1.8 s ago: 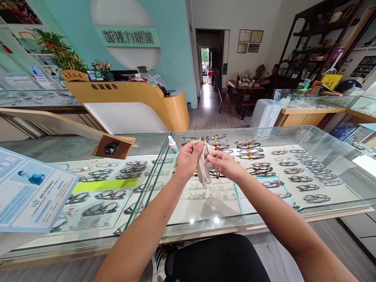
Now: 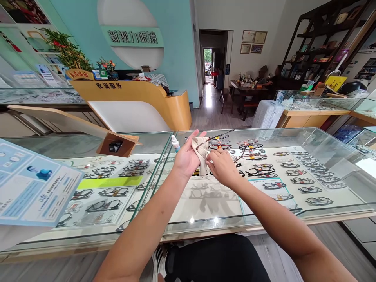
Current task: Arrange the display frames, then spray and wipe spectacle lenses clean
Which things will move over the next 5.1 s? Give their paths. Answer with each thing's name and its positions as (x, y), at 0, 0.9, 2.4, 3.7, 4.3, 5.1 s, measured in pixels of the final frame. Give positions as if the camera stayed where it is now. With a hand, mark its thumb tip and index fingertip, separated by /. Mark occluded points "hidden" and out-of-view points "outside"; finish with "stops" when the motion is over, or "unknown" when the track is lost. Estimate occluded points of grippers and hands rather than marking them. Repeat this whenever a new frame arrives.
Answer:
beige cleaning cloth: (201, 153) (210, 155) (175, 113) (174, 108) stops
clear pinkish-framed glasses: (213, 144) (215, 143) (212, 115) (222, 87) stops
left hand: (194, 134)/(198, 131) (206, 141)/(213, 141) (204, 119)/(183, 98) (209, 99)/(185, 77) (209, 100)/(188, 82) (206, 98)/(187, 81)
right hand: (207, 162)/(206, 163) (209, 157)/(208, 158) (265, 98)/(255, 124) (247, 101)/(255, 76) (250, 103)/(253, 76) (246, 103)/(249, 81)

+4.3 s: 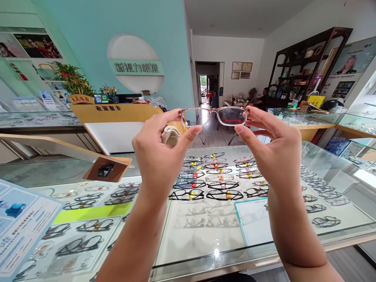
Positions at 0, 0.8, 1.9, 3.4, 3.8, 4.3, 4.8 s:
beige cleaning cloth: (170, 136) (170, 136) (168, 134) (171, 136) (174, 132) (173, 135) (176, 141)
clear pinkish-framed glasses: (213, 117) (213, 117) (210, 116) (212, 117) (211, 113) (203, 114) (209, 118)
left hand: (203, 126)/(183, 111) (200, 124)/(182, 111) (199, 125)/(182, 108) (202, 127)/(185, 115) (203, 124)/(187, 108) (196, 119)/(173, 102) (204, 128)/(172, 104)
right hand: (240, 128)/(240, 105) (237, 128)/(238, 109) (233, 128)/(234, 111) (234, 126)/(233, 111) (232, 126)/(239, 99) (230, 128)/(232, 98) (244, 115)/(235, 106)

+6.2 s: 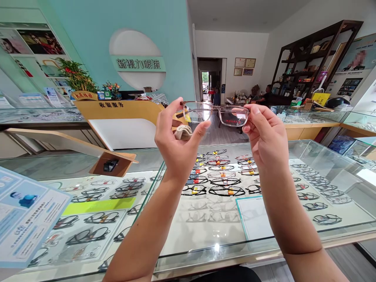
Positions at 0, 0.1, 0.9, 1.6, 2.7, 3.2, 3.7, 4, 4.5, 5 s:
beige cleaning cloth: (183, 132) (183, 132) (181, 134) (206, 165) (187, 154) (186, 153) (186, 154) (186, 157) (187, 158) (192, 134)
clear pinkish-framed glasses: (216, 114) (216, 114) (215, 114) (216, 120) (265, 182) (261, 183) (262, 186) (262, 186) (262, 186) hidden
dark red-framed glasses: hidden hidden hidden hidden (248, 161) (248, 161) (248, 161) (248, 161) (251, 162) (222, 148)
left hand: (209, 125)/(183, 99) (210, 125)/(183, 98) (208, 122)/(182, 101) (212, 116)/(221, 135) (189, 101)/(205, 114) (187, 98)/(205, 112) (194, 108)/(204, 115) (192, 112)/(204, 116) (196, 115)/(207, 119) (210, 129)/(206, 138)
right hand: (252, 108)/(239, 107) (252, 107)/(239, 107) (251, 109)/(240, 108) (218, 131)/(213, 127) (261, 179)/(260, 180) (259, 179)/(259, 180) (262, 173)/(262, 175) (256, 170)/(254, 170) (257, 164)/(255, 165) (224, 145)/(224, 144)

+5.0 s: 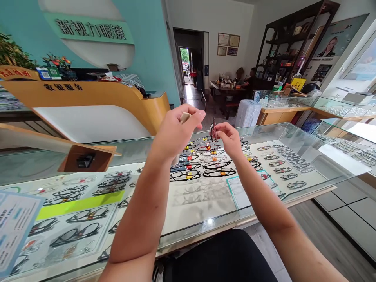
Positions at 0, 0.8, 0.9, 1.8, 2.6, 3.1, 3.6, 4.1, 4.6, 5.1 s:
beige cleaning cloth: (184, 119) (189, 168) (189, 169) (187, 152) (173, 147) (196, 157) (194, 155) (174, 169) (171, 168) (178, 166)
dark red-framed glasses: (213, 132) (205, 144) (202, 146) (201, 147) (206, 142) (208, 141) (218, 134) (229, 128) (227, 129) (226, 130)
small white spray bottle: hidden (165, 150) (165, 150) (165, 150) (165, 150) (165, 150) (165, 150) (160, 147) (162, 148) (173, 140)
left hand: (202, 112)/(199, 123) (211, 144)/(202, 143) (207, 147)/(200, 146) (200, 146)/(198, 146) (178, 140)/(176, 139) (203, 152)/(205, 146) (201, 150)/(200, 150) (174, 140)/(157, 139) (170, 144)/(166, 146) (181, 135)/(177, 137)
right hand: (215, 130)/(215, 129) (210, 145)/(206, 148) (208, 147)/(204, 151) (204, 147)/(205, 149) (211, 141)/(213, 144) (212, 140)/(212, 142) (219, 133)/(221, 136) (230, 126)/(231, 128) (229, 128)/(228, 130) (228, 130)/(227, 130)

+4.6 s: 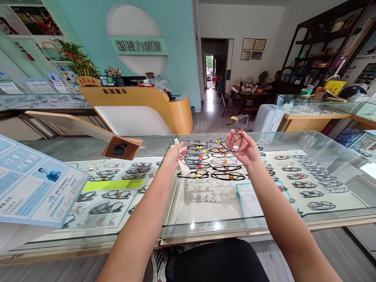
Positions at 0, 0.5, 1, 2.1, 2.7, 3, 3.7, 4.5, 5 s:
beige cleaning cloth: (183, 165) (189, 163) (203, 171) (193, 169) (186, 166) (172, 142) (176, 149) (193, 155) (209, 160)
dark red-framed glasses: (239, 132) (237, 133) (231, 135) (212, 150) (222, 141) (223, 140) stops
small white spray bottle: (177, 146) (186, 139) (200, 147) (199, 151) (191, 142) (171, 136) (178, 146) (181, 148) (181, 148)
left hand: (185, 143)/(181, 144) (194, 134)/(190, 137) (199, 134)/(203, 146) (203, 140)/(201, 156) (195, 138)/(193, 146) (177, 139)/(174, 140) (183, 149)/(179, 150) unknown
right hand: (240, 131)/(240, 133) (239, 133)/(238, 134) (233, 135)/(235, 138) (211, 151)/(215, 153) (223, 140)/(224, 144) (224, 139)/(224, 144) (224, 138)/(225, 143) (227, 137)/(227, 142) (227, 137)/(227, 142)

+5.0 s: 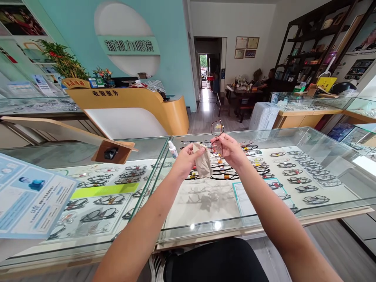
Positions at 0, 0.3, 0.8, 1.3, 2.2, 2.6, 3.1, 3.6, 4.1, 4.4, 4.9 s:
beige cleaning cloth: (202, 161) (204, 166) (208, 162) (206, 163) (207, 163) (210, 166) (208, 165) (208, 161) (210, 162) (209, 162) (201, 169)
dark red-framed glasses: (217, 138) (213, 141) (211, 140) (209, 141) (210, 140) (210, 140) (210, 140) (210, 140) (210, 141) (209, 140) (207, 141)
left hand: (206, 147)/(202, 148) (206, 146)/(205, 150) (205, 145)/(209, 148) (204, 144)/(208, 145) (207, 145)/(210, 146) (212, 151)/(207, 151) (216, 156)/(213, 156) (215, 153)/(214, 151) (218, 158)/(215, 157) (218, 156)/(214, 153) (207, 147)/(207, 152)
right hand: (219, 137)/(220, 141) (214, 140)/(217, 144) (212, 141)/(215, 145) (210, 143)/(211, 146) (210, 141)/(213, 145) (212, 142)/(212, 145) (212, 141)/(212, 145) (212, 141)/(213, 145) (212, 142)/(213, 146) (211, 142)/(213, 146) (207, 145)/(209, 151)

